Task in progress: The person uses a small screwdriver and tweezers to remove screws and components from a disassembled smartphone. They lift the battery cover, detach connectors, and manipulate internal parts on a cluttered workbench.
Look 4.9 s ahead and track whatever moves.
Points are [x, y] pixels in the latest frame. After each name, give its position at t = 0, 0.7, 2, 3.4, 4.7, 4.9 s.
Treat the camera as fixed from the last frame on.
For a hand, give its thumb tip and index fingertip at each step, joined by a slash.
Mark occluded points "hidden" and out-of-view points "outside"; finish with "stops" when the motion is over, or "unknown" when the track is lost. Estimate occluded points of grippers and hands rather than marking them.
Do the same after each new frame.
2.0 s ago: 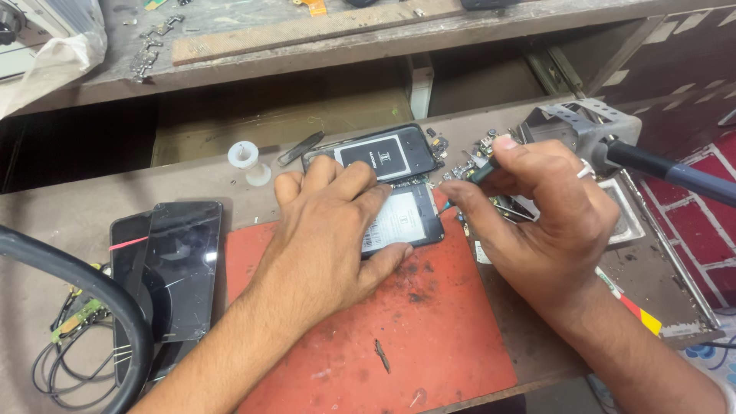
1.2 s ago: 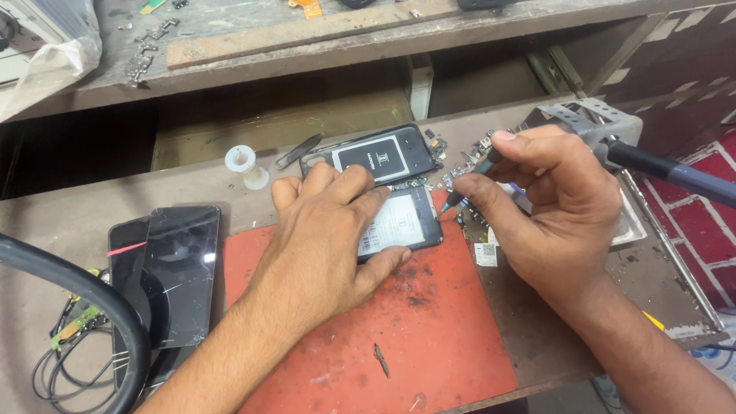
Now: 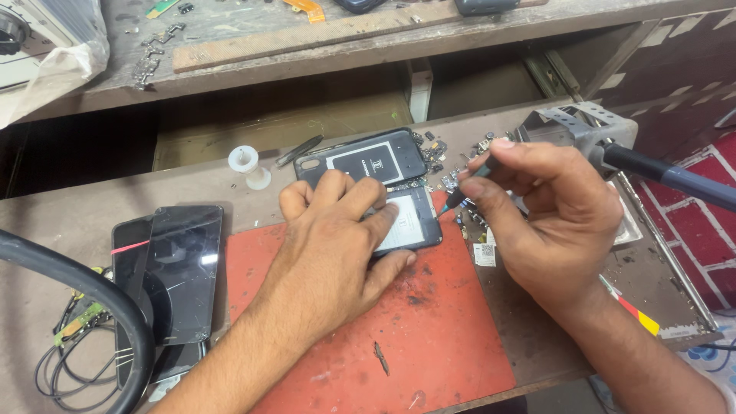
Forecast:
small black and teal screwdriver: [477, 175] [473, 171] [464, 184] [482, 173] [477, 170] [473, 171]
left hand: [407, 265]/[389, 216] [389, 243]/[392, 223] [391, 244]/[394, 223] [385, 243]/[395, 221] [369, 240]/[396, 215] [369, 241]/[396, 213]
right hand: [472, 184]/[497, 150] [462, 179]/[487, 137] [478, 183]/[489, 154] [475, 176]/[504, 140] [475, 176]/[493, 140] [463, 192]/[491, 140]

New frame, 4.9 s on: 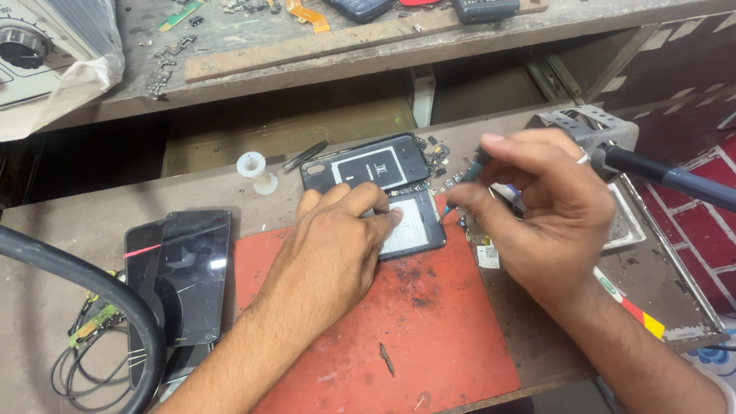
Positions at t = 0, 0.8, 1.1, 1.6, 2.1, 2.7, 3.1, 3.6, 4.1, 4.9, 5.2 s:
small black and teal screwdriver: [471, 173] [475, 167] [478, 165] [471, 167] [477, 165] [467, 167] [466, 175] [464, 169] [462, 186] [468, 162] [466, 162]
right hand: [462, 193]/[488, 142] [465, 185]/[497, 135] [475, 179]/[511, 134] [460, 186]/[495, 138] [462, 175]/[494, 141] [458, 176]/[481, 140] [470, 164]/[495, 134] [479, 181]/[493, 152] [466, 175]/[490, 143] [476, 175]/[494, 137] [471, 177]/[489, 133]

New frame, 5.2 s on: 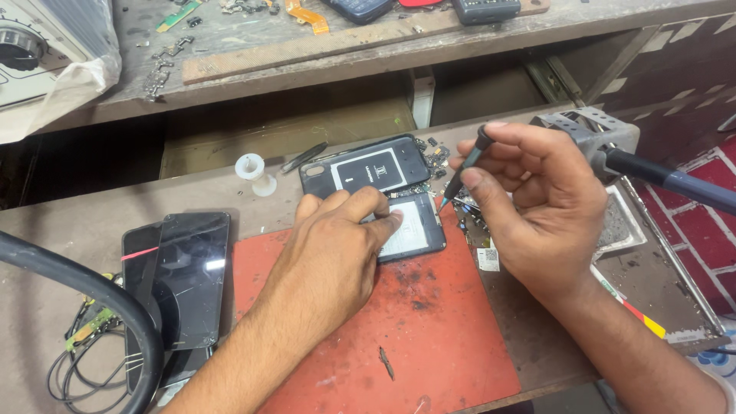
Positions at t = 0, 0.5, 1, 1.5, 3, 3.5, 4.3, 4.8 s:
small black and teal screwdriver: [467, 164] [466, 164] [460, 173] [469, 169] [487, 162] [476, 171] [484, 166] [521, 149]
opened smartphone with white label: [404, 229] [404, 229] [405, 228] [404, 229] [378, 230] [381, 233] [381, 229] [368, 201]
left hand: [367, 251]/[397, 219] [368, 250]/[396, 218] [368, 249]/[399, 219] [368, 250]/[396, 218] [333, 279]/[303, 214] [333, 292]/[318, 215] [316, 284]/[321, 222] [309, 192]/[315, 147]
right hand: [472, 179]/[491, 136] [461, 188]/[492, 140] [458, 185]/[478, 137] [463, 191]/[498, 141] [478, 178]/[519, 133] [466, 189]/[498, 137] [475, 184]/[512, 129] [515, 163]/[573, 112]

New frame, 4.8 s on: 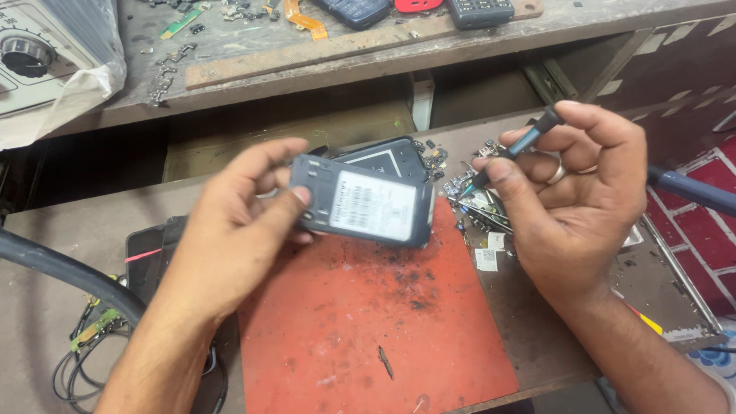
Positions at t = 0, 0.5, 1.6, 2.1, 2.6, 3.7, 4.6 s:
small black and teal screwdriver: [513, 149] [522, 150] [492, 165] [480, 172] [477, 174] [463, 165] [433, 156]
opened smartphone with white label: [362, 202] [338, 266] [389, 239] [378, 237] stops
left hand: [303, 194]/[310, 149] [355, 190]/[353, 188] [396, 279]/[393, 205] [375, 278]/[373, 206] [376, 269]/[373, 206] [377, 270]/[374, 206] [380, 275]/[374, 208]
right hand: [507, 164]/[564, 113] [514, 158]/[571, 109] [482, 179]/[528, 133] [471, 191]/[511, 144] [474, 186]/[514, 153] [465, 175]/[499, 150] [426, 162]/[442, 134]

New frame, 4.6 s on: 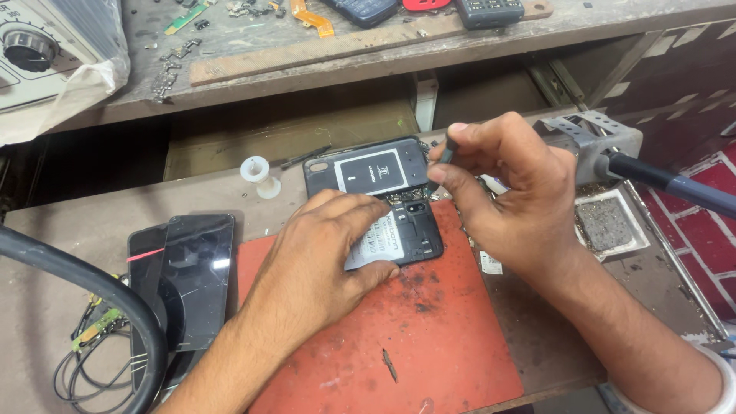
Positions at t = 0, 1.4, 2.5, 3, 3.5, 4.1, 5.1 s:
small black and teal screwdriver: [445, 159] [443, 165] [445, 174] [447, 161] [451, 152] [444, 170] [423, 205]
right hand: [437, 164]/[455, 136] [456, 159]/[456, 119] [445, 150]/[457, 112] [463, 163]/[468, 120] [442, 165]/[469, 102] [436, 185]/[430, 143] [436, 210]/[409, 161]

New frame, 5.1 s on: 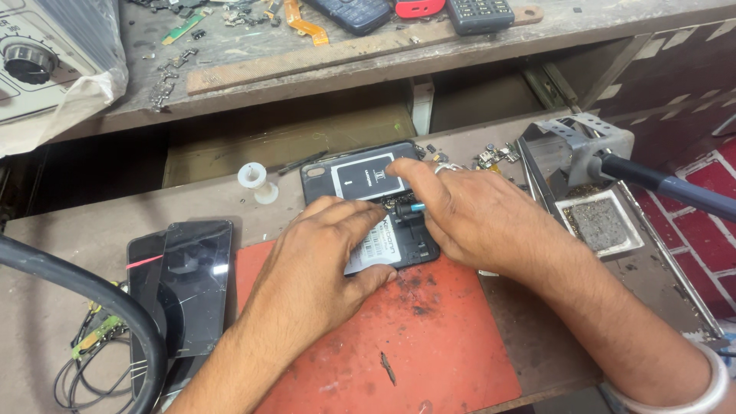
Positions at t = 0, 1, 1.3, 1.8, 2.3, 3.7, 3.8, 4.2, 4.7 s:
small black and teal screwdriver: [419, 208] [438, 166] [500, 118] [485, 157] [472, 184] [467, 218] [471, 216] [470, 213] [467, 209]
right hand: [431, 213]/[404, 165] [436, 168]/[416, 113] [475, 124]/[463, 134] [469, 188]/[481, 131] [461, 217]/[496, 136] [451, 243]/[488, 195] [456, 240]/[486, 191] [453, 237]/[485, 179] [466, 224]/[482, 173]

